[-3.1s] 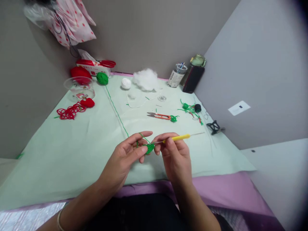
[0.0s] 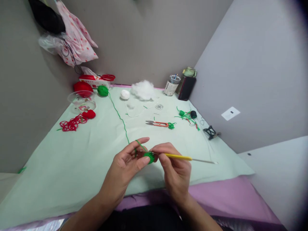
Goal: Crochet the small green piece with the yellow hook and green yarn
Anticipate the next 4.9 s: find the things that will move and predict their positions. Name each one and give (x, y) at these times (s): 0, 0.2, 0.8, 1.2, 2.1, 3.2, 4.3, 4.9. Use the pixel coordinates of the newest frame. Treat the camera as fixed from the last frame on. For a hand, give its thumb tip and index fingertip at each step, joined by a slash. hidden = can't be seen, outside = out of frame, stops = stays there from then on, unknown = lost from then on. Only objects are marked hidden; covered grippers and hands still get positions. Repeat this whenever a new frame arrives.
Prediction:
yellow crochet hook: (177, 157) (170, 177) (174, 143) (183, 153) (178, 174) (172, 187) (176, 151) (177, 170)
small green crochet piece: (150, 157) (147, 162) (146, 155) (143, 155) (149, 157) (146, 158) (149, 158) (143, 156)
left hand: (153, 155)/(149, 138) (149, 151)/(150, 140) (150, 155)/(151, 141) (148, 155)/(148, 141) (150, 147)/(152, 140) (153, 158)/(148, 140) (151, 155)/(152, 143) (148, 156)/(147, 141)
right hand: (157, 153)/(149, 151) (157, 159)/(147, 155) (166, 142)/(159, 146) (166, 151)/(157, 153) (159, 159)/(152, 154) (154, 168)/(145, 160) (161, 149)/(155, 149) (156, 162)/(147, 158)

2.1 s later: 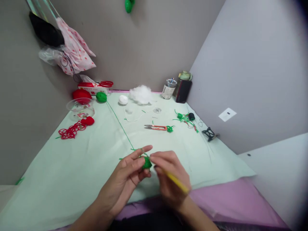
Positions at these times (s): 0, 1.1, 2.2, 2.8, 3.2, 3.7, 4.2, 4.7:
yellow crochet hook: (175, 180) (170, 194) (173, 157) (175, 176) (178, 158) (184, 166) (174, 150) (172, 193)
left hand: (147, 154)/(150, 146) (150, 164)/(146, 146) (148, 161)/(149, 149) (146, 162)/(145, 147) (146, 159)/(145, 142) (145, 156)/(148, 147) (147, 161)/(148, 148) (148, 162)/(143, 145)
right hand: (157, 165)/(149, 161) (152, 174)/(142, 167) (159, 155)/(152, 155) (154, 168)/(145, 165) (163, 156)/(154, 158) (165, 160)/(157, 156) (166, 150)/(158, 154) (150, 173)/(141, 168)

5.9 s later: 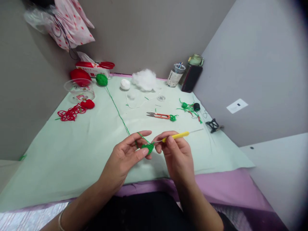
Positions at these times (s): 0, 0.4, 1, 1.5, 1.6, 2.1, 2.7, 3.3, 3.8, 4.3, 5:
yellow crochet hook: (177, 136) (181, 153) (177, 145) (182, 142) (176, 146) (179, 136) (186, 150) (163, 180) (175, 164) (178, 140) (184, 149)
small green crochet piece: (149, 148) (141, 148) (148, 148) (147, 148) (149, 148) (146, 150) (144, 149) (147, 148) (148, 149) (149, 148) (143, 147)
left hand: (151, 147)/(151, 133) (145, 148)/(148, 143) (151, 144)/(150, 128) (149, 141)/(150, 131) (150, 145)/(152, 132) (149, 146)/(150, 132) (149, 147)/(148, 133) (149, 143)/(145, 128) (153, 143)/(148, 128) (153, 144)/(153, 133) (147, 146)/(148, 135)
right hand: (167, 135)/(160, 138) (161, 150)/(150, 147) (164, 142)/(155, 142) (168, 142)/(158, 141) (163, 142)/(155, 141) (170, 137)/(160, 142) (169, 147)/(158, 146) (152, 158)/(142, 151) (157, 151)/(147, 144) (162, 138)/(154, 138) (165, 145)/(153, 144)

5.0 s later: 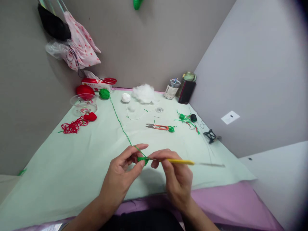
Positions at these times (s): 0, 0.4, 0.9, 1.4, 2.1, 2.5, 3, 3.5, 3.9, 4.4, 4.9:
yellow crochet hook: (180, 162) (185, 164) (165, 187) (175, 162) (179, 161) (219, 166) (203, 161) (177, 157) (174, 169) (178, 160) (179, 170)
small green crochet piece: (143, 160) (144, 159) (145, 166) (149, 167) (172, 185) (239, 223) (205, 197) (165, 176) (153, 190) (157, 171) (155, 186)
left hand: (147, 158)/(148, 148) (149, 156)/(149, 144) (149, 155)/(149, 143) (152, 160)/(151, 148) (138, 166)/(132, 171) unknown
right hand: (162, 158)/(152, 157) (165, 159)/(155, 158) (152, 166)/(146, 160) (159, 160)/(148, 159) (178, 168)/(170, 175) (236, 202)/(208, 197) (205, 178)/(199, 186) (170, 163)/(162, 163) (156, 181)/(150, 177) (165, 161)/(157, 160) (160, 177)/(155, 174)

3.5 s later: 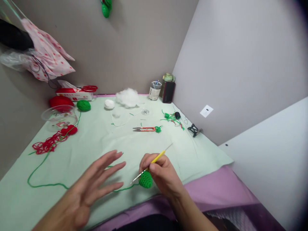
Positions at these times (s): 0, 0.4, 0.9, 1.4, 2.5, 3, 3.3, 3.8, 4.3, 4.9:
yellow crochet hook: (156, 158) (152, 172) (157, 161) (155, 172) (158, 169) (155, 165) (155, 158) (154, 159) (154, 163) (159, 160)
small green crochet piece: (145, 180) (131, 198) (137, 177) (132, 194) (133, 181) (131, 175) (130, 172) (129, 172) (128, 171) (126, 169)
left hand: (78, 211)/(104, 157) (84, 161)/(105, 190) (90, 165)/(114, 165) (88, 167)/(112, 193) (133, 178)/(133, 160) (133, 173)/(132, 156) (130, 169)/(131, 154) (132, 167)/(130, 147) (132, 168)/(131, 150) (129, 166)/(128, 153)
right hand: (149, 166)/(143, 167) (134, 188)/(128, 185) (144, 165)/(137, 165) (137, 183)/(132, 182) (140, 172)/(134, 171) (138, 168)/(134, 166) (143, 160)/(137, 162) (142, 162)/(136, 163) (140, 163)/(134, 164) (146, 161)/(137, 163)

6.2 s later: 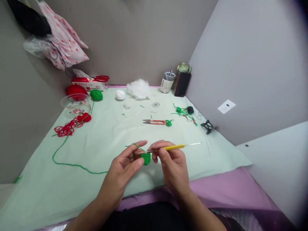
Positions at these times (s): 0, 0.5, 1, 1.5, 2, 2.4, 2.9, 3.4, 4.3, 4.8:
yellow crochet hook: (173, 148) (175, 154) (177, 166) (157, 192) (171, 163) (168, 153) (168, 143) (167, 183) (166, 153) (172, 149)
small green crochet piece: (145, 158) (140, 158) (138, 158) (139, 162) (141, 158) (141, 160) (139, 160) (141, 165) (142, 160) (139, 160)
left hand: (145, 155)/(146, 143) (143, 155)/(143, 147) (142, 156)/(138, 141) (146, 157)/(139, 138) (146, 155)/(142, 137) (144, 155)/(142, 141) (141, 155)/(141, 144) (142, 154)/(143, 141) (144, 156)/(144, 143) (141, 155)/(142, 145)
right hand: (157, 147)/(151, 148) (160, 154)/(151, 155) (157, 163)/(149, 159) (147, 169)/(137, 165) (150, 160)/(141, 154) (155, 152)/(147, 153) (160, 143)/(152, 148) (150, 166)/(139, 162) (153, 152)/(146, 154) (158, 150)/(150, 153)

